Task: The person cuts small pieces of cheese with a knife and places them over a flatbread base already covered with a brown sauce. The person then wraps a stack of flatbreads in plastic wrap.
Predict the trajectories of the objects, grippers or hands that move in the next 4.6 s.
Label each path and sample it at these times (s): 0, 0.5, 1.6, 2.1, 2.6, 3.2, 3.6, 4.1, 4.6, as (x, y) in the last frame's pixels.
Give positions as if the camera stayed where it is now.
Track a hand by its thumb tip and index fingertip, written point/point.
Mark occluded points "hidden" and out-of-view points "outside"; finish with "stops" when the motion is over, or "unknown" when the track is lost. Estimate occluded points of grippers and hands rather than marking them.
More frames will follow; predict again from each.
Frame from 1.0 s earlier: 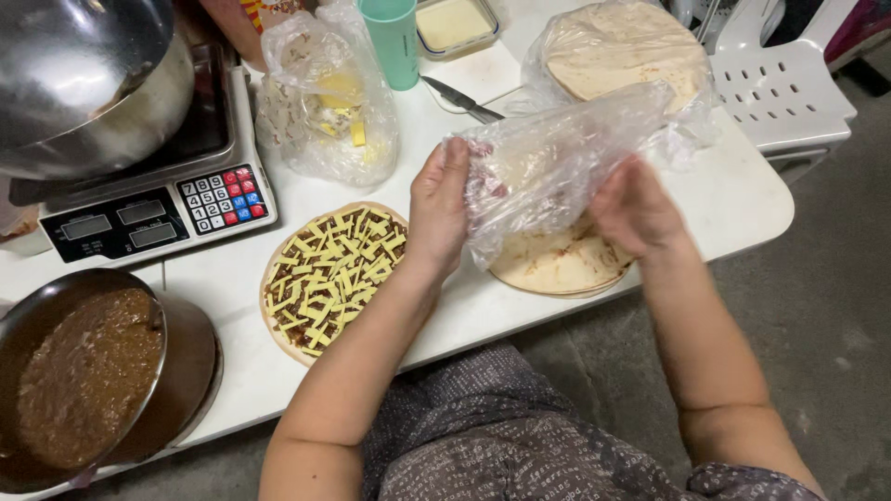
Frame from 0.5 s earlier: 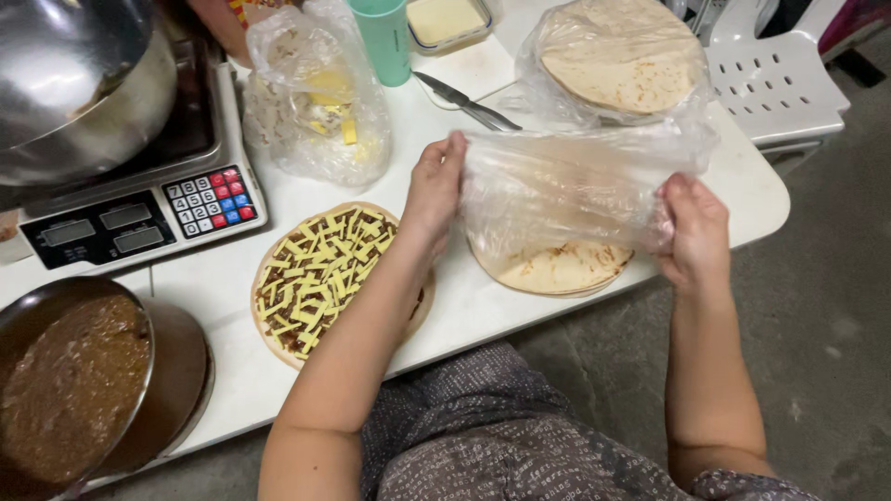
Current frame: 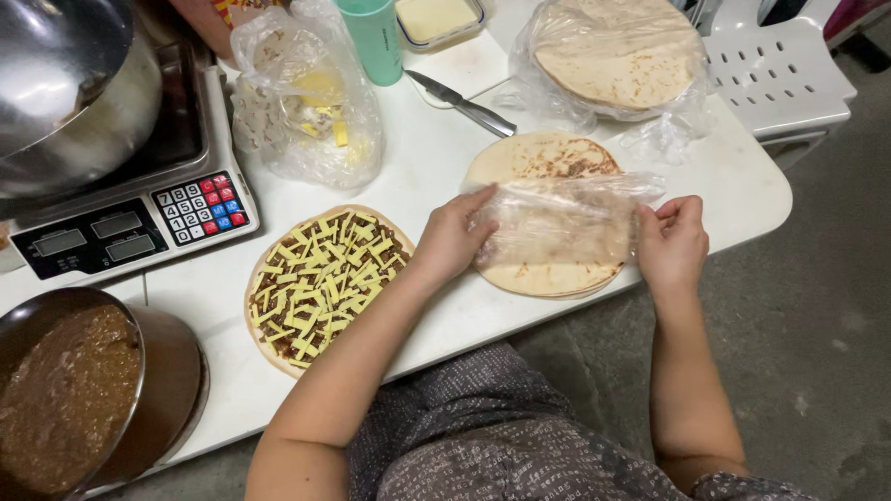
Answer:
clear plastic wrap sheet: (562, 218) (550, 209) (554, 205) (553, 206) (554, 202) (555, 194) (552, 200) (561, 201) (563, 201)
left hand: (499, 224)/(494, 174) (475, 234)/(447, 157) (582, 249)/(527, 184) (555, 219)/(485, 175) (552, 202)/(497, 164) (560, 213)/(496, 163) (551, 210)/(490, 162) (551, 207)/(491, 157) (548, 214)/(492, 160)
right hand: (643, 208)/(665, 214) (645, 213)/(634, 185) (553, 212)/(554, 173) (545, 228)/(550, 173) (567, 199)/(587, 151) (502, 157)/(494, 104) (576, 240)/(597, 183) (566, 170)/(586, 106) (504, 162)/(515, 117)

